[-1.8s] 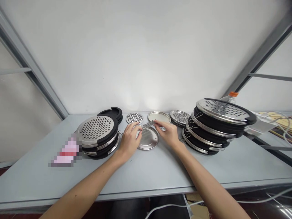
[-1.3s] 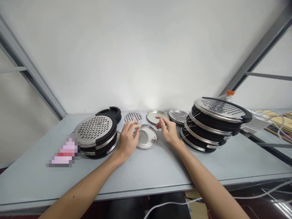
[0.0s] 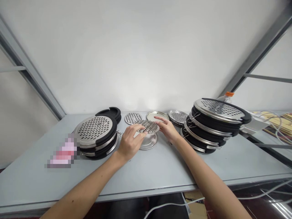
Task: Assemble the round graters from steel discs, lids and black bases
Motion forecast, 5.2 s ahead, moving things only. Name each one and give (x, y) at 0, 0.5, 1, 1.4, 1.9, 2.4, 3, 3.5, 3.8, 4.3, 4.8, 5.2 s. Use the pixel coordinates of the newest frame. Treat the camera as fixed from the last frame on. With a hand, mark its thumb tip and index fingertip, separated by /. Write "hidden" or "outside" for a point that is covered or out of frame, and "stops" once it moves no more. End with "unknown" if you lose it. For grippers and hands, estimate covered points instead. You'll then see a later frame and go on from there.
spiked steel grater disc: (149, 127) (151, 120) (150, 122) (149, 123) (148, 127) (148, 124) (147, 129) (147, 128) (148, 130) (147, 131) (147, 133) (148, 135)
left hand: (142, 134)/(148, 135) (146, 138)/(139, 121) (146, 143)/(142, 127) (143, 149)/(140, 128) (145, 152)/(139, 123) (145, 152)/(139, 118) (144, 147)/(139, 119) (145, 142)/(138, 120) unknown
right hand: (156, 122)/(154, 117) (162, 118)/(163, 114) (160, 119)/(161, 115) (159, 119)/(160, 116) (157, 122)/(157, 118) (158, 120)/(157, 117) (156, 123)/(155, 120) (157, 122)/(156, 119) (157, 123)/(156, 120) (155, 124)/(154, 121) (154, 125)/(152, 124) (154, 125)/(153, 127)

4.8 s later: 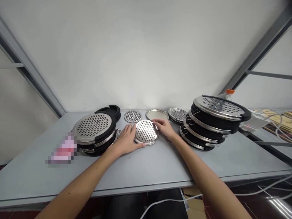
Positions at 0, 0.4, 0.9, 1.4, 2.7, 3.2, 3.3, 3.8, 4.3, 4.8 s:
spiked steel grater disc: (146, 131) (147, 132) (149, 132) (149, 133) (147, 137) stops
left hand: (146, 145)/(138, 123) (145, 144)/(137, 125) (145, 143)/(139, 129) (145, 143)/(140, 131) (151, 153)/(143, 125) (148, 149)/(142, 124) (148, 148)/(142, 123) (146, 147)/(138, 120) (147, 152)/(139, 121) (149, 144)/(135, 120)
right hand: (153, 123)/(151, 122) (153, 123)/(152, 124) (155, 123)/(155, 126) (155, 123)/(155, 127) (151, 124)/(147, 124) stops

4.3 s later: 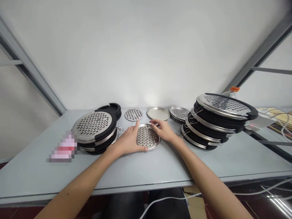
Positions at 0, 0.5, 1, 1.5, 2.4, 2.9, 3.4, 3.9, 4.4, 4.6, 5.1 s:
left hand: (148, 151)/(140, 119) (150, 143)/(136, 119) (147, 153)/(141, 120) (148, 153)/(143, 121) stops
right hand: (151, 125)/(149, 122) (152, 125)/(148, 124) (150, 127)/(148, 124) (148, 129)/(146, 124) (148, 130)/(147, 123) (149, 126)/(147, 126) (149, 127)/(148, 128) (147, 130)/(146, 124) (147, 131)/(145, 125) stops

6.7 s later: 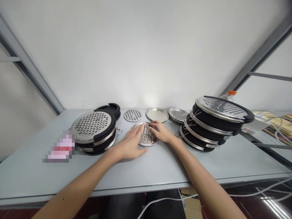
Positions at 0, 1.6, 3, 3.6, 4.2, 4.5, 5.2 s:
left hand: (146, 148)/(144, 124) (145, 143)/(137, 122) (145, 144)/(137, 123) (144, 146)/(137, 122) (145, 147)/(139, 124) stops
right hand: (149, 127)/(147, 127) (148, 126)/(148, 132) (154, 121)/(151, 122) (150, 124)/(149, 129) (151, 125)/(148, 125) (151, 125)/(149, 124) (161, 120)/(165, 114)

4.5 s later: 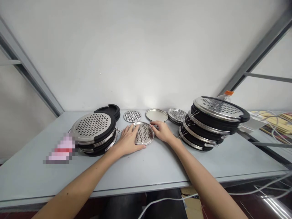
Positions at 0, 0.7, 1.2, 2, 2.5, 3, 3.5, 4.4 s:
perforated steel lid: (177, 114) (177, 114) (177, 114) (177, 114) (166, 114) (163, 117) (163, 115) (148, 114)
right hand: (151, 126)/(149, 124) (160, 120)/(165, 115) (161, 120)/(166, 117) (162, 119)/(168, 117) (158, 120)/(157, 117) (155, 124)/(153, 124) (158, 122)/(155, 123) (162, 116)/(161, 112)

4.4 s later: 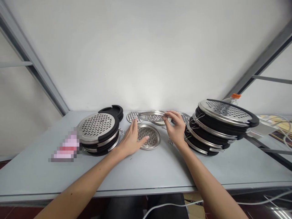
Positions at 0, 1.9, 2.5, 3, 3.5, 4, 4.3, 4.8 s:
perforated steel lid: (152, 116) (147, 130) (147, 132) (147, 132) (146, 132) (147, 130) (147, 132) (147, 133)
left hand: (148, 137)/(137, 119) (145, 142)/(136, 130) (146, 145)/(138, 124) (147, 147)/(139, 123) (147, 145)/(139, 123) (148, 144)/(139, 122) (148, 145)/(139, 124) (147, 146)/(140, 125)
right hand: (166, 118)/(164, 114) (155, 126)/(154, 128) (156, 127)/(156, 127) (148, 142)/(149, 122) (149, 146)/(148, 123) unknown

